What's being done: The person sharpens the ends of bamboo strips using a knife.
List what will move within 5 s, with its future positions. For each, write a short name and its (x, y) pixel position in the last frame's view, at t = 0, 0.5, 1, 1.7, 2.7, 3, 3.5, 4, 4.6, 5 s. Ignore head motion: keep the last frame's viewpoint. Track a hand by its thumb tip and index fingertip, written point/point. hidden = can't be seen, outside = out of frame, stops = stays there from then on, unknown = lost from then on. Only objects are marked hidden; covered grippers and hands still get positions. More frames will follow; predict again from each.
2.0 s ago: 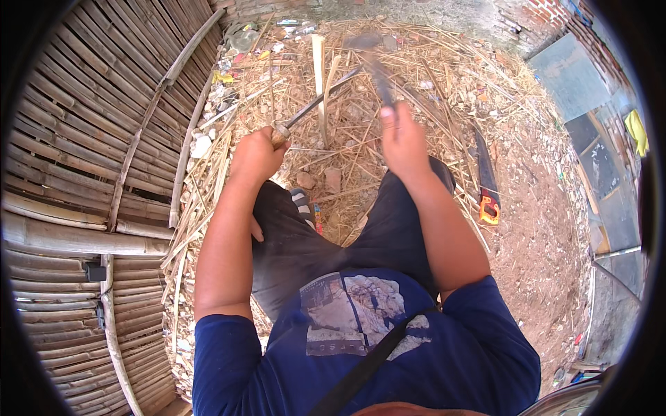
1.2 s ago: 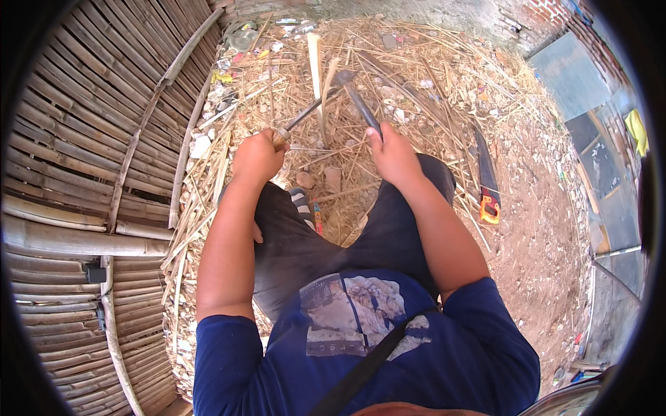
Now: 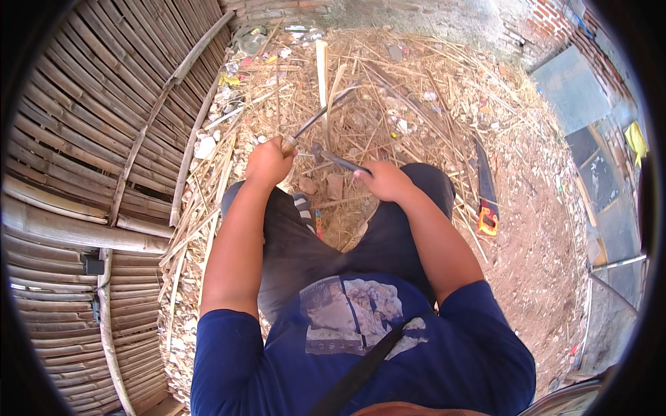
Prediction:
hammer with dark handle: (342, 162) (419, 55) (362, 107) (350, 125) (377, 52) (353, 128) (353, 95) (360, 82) (350, 97) (367, 77)
large knife with wooden handle: (311, 121) (301, 113) (303, 112) (304, 113) (302, 112) (292, 116) (298, 116) stops
long pale bamboo strip: (324, 96) (309, 92) (310, 89) (311, 91) (307, 91) (299, 95) (307, 94) stops
left hand: (295, 155)/(277, 154) (286, 148)/(270, 149) (287, 146)/(272, 146) (288, 146)/(273, 147) (282, 148)/(270, 147) (275, 150)/(263, 149) (282, 148)/(268, 148) stops
right hand: (357, 173)/(366, 178) (410, 100)/(406, 100) (372, 131)/(375, 139) (366, 140)/(372, 147) (385, 83)/(387, 86) (369, 132)/(376, 136) (368, 108)/(372, 111) (369, 103)/(371, 105) (361, 115)/(365, 118) (371, 98)/(368, 100)

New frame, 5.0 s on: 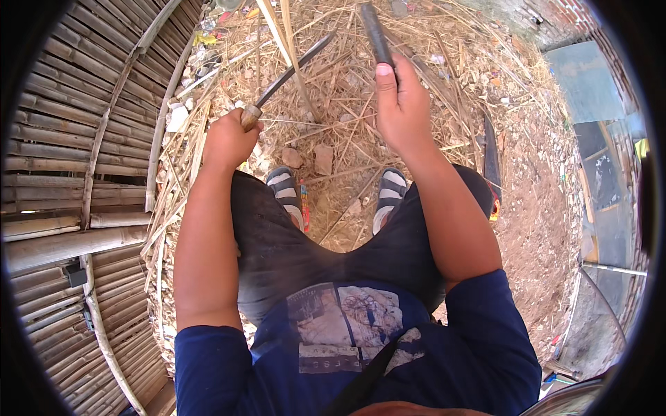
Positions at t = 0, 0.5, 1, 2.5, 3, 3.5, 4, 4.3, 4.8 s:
hammer with dark handle: (377, 36) (353, 43) (338, 56) (347, 42) (366, 26) (337, 48) (334, 50) (344, 46) (353, 42)
large knife with wooden handle: (279, 82) (278, 83) (277, 87) (282, 62) (282, 62) (280, 68) (280, 71) (285, 69) (288, 71)
left hand: (260, 126)/(245, 124) (259, 128)/(243, 124) (259, 128)/(241, 126) (265, 100)/(246, 99) (272, 96)/(248, 97) (267, 102)/(247, 103) (267, 104)/(247, 105) (271, 104)/(252, 106) (273, 106)/(254, 107)
right hand: (380, 66)/(375, 67) (365, 76)/(365, 80) (355, 81)/(360, 90) (368, 63)/(375, 74) (374, 51)/(377, 59) (355, 66)/(364, 77) (351, 70)/(358, 81) (354, 67)/(364, 74) (357, 66)/(364, 75)

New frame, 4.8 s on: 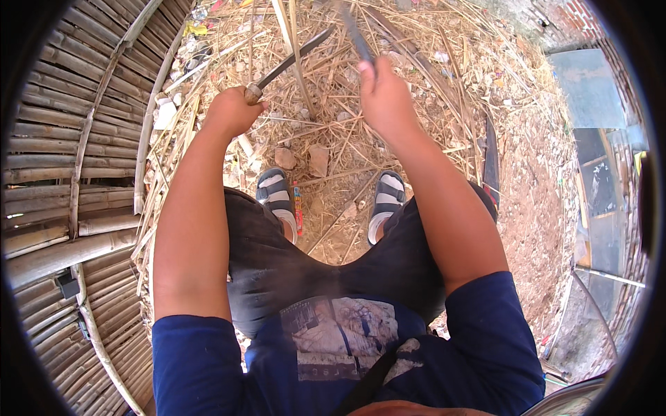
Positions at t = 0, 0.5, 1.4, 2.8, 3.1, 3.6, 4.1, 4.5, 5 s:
hammer with dark handle: (358, 40) (369, 34) (364, 26) (339, 72) (367, 36) (360, 35) (345, 72) (327, 82) (340, 63)
large knife with wooden handle: (282, 68) (282, 68) (286, 74) (285, 84) (287, 80) (290, 83) (290, 85) (286, 90) (291, 87)
left hand: (266, 107)/(244, 107) (268, 107)/(247, 107) (272, 112)/(250, 109) (274, 117)/(251, 115) (272, 115)/(251, 112) (280, 116)/(259, 115) (278, 119)/(259, 117) (278, 120)/(259, 119) (280, 123)/(262, 122)
right hand: (361, 68)/(368, 76) (363, 66)/(368, 77) (364, 56)/(366, 69) (351, 94)/(360, 99) (362, 66)/(367, 79) (357, 66)/(362, 79) (352, 89)/(363, 96) (337, 102)/(347, 106) (344, 84)/(353, 91)

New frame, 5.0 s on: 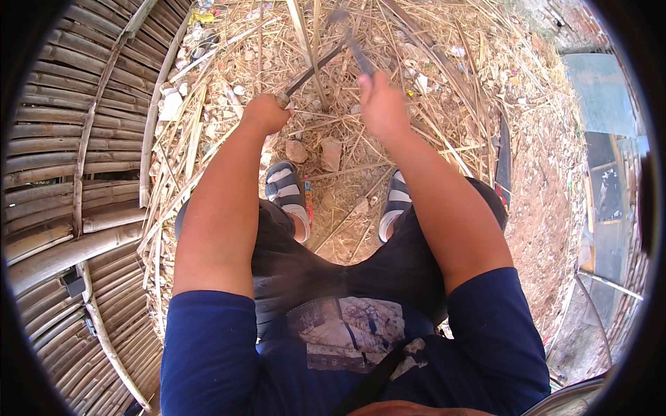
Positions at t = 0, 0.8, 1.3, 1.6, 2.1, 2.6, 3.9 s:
hammer with dark handle: (359, 55) (344, 81) (352, 89) (356, 42) (348, 82) (354, 87) (355, 109)
large knife with wooden handle: (304, 78) (305, 91) (308, 96) (310, 92) (303, 95) (311, 95) (313, 97)
long pale bamboo strip: (305, 48) (302, 50) (306, 51) (308, 50) (292, 57) (312, 56) (313, 55)
left hand: (292, 115)/(273, 113) (292, 124)/(276, 118) (293, 125)/(280, 117) (294, 124)/(279, 117) (290, 127)/(277, 120) (297, 123)/(287, 116) (303, 127)/(289, 124)
right hand: (363, 78)/(371, 85) (353, 100)/(364, 109) (361, 102)/(370, 109) (362, 66)/(367, 80) (357, 97)/(366, 103) (362, 99)/(370, 106) (364, 121)/(374, 129)

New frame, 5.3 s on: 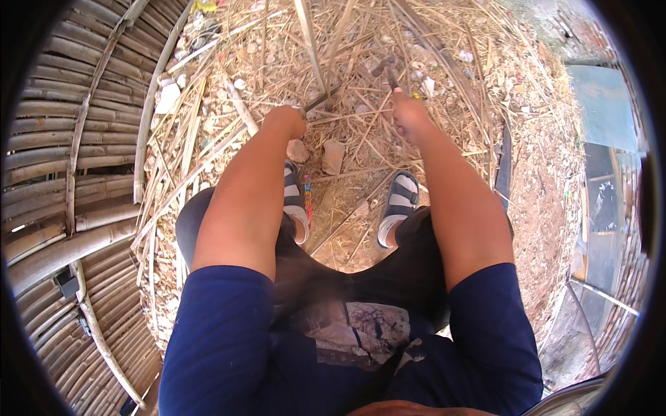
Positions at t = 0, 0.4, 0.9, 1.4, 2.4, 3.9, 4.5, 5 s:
hammer with dark handle: (392, 80) (474, 151) (450, 244) hidden hidden hidden hidden hidden
large knife with wooden handle: (317, 101) (323, 88) (352, 87) (426, 116) (366, 139) (302, 257) (294, 209) (297, 203)
long pale bamboo strip: (311, 47) (326, 3) outside outside (240, 269) (194, 304) (198, 251) (206, 237)
left hand: (308, 129)/(292, 124) (322, 106)/(297, 110) (319, 106)/(305, 124) (370, 142)/(377, 162) (300, 266)/(298, 211) (195, 302)/(174, 294) (194, 282)/(183, 275) (189, 277)/(181, 282)
right hand: (395, 92)/(394, 110) (481, 165)/(490, 175) (451, 250)/(463, 243) (461, 231)/(470, 208) (341, 229)/(342, 209) (371, 308)/(388, 271) (370, 255)/(374, 229) (373, 247)/(373, 213)

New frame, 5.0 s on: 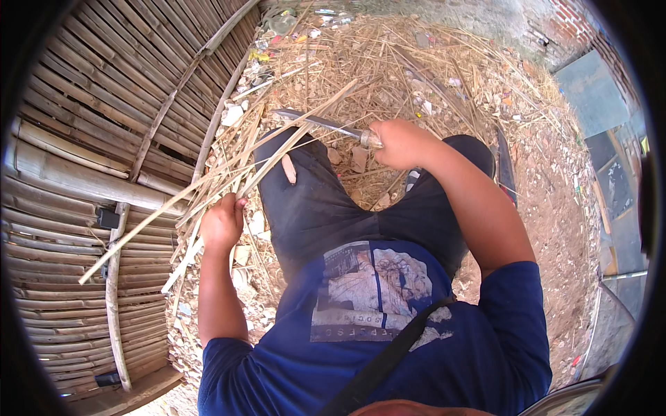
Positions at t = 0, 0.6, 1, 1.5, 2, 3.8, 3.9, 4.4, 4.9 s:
large knife with wooden handle: (333, 126) (333, 120) (340, 117) (347, 111) (342, 94) (380, 53) (379, 49) (376, 53) (375, 55)
long pale bamboo strip: (265, 168) (268, 172) (276, 179) (284, 165) (291, 136) (294, 81) (307, 81) (332, 92) (319, 114)
left hand: (242, 199)/(232, 207) (248, 204)/(240, 211) (259, 205)/(252, 213) (257, 207)/(249, 217) (261, 204)/(256, 212) (287, 171)/(270, 161) (297, 168)/(276, 154) (308, 178)/(289, 160) (271, 235)/(264, 229)
right hand: (380, 155)/(379, 138) (388, 134)/(380, 121) (389, 140)/(383, 129) (397, 132)/(388, 121) (388, 126)/(386, 111) (358, 75)/(362, 81) (356, 69)/(359, 76) (346, 69)/(350, 75) (341, 77)/(352, 78)

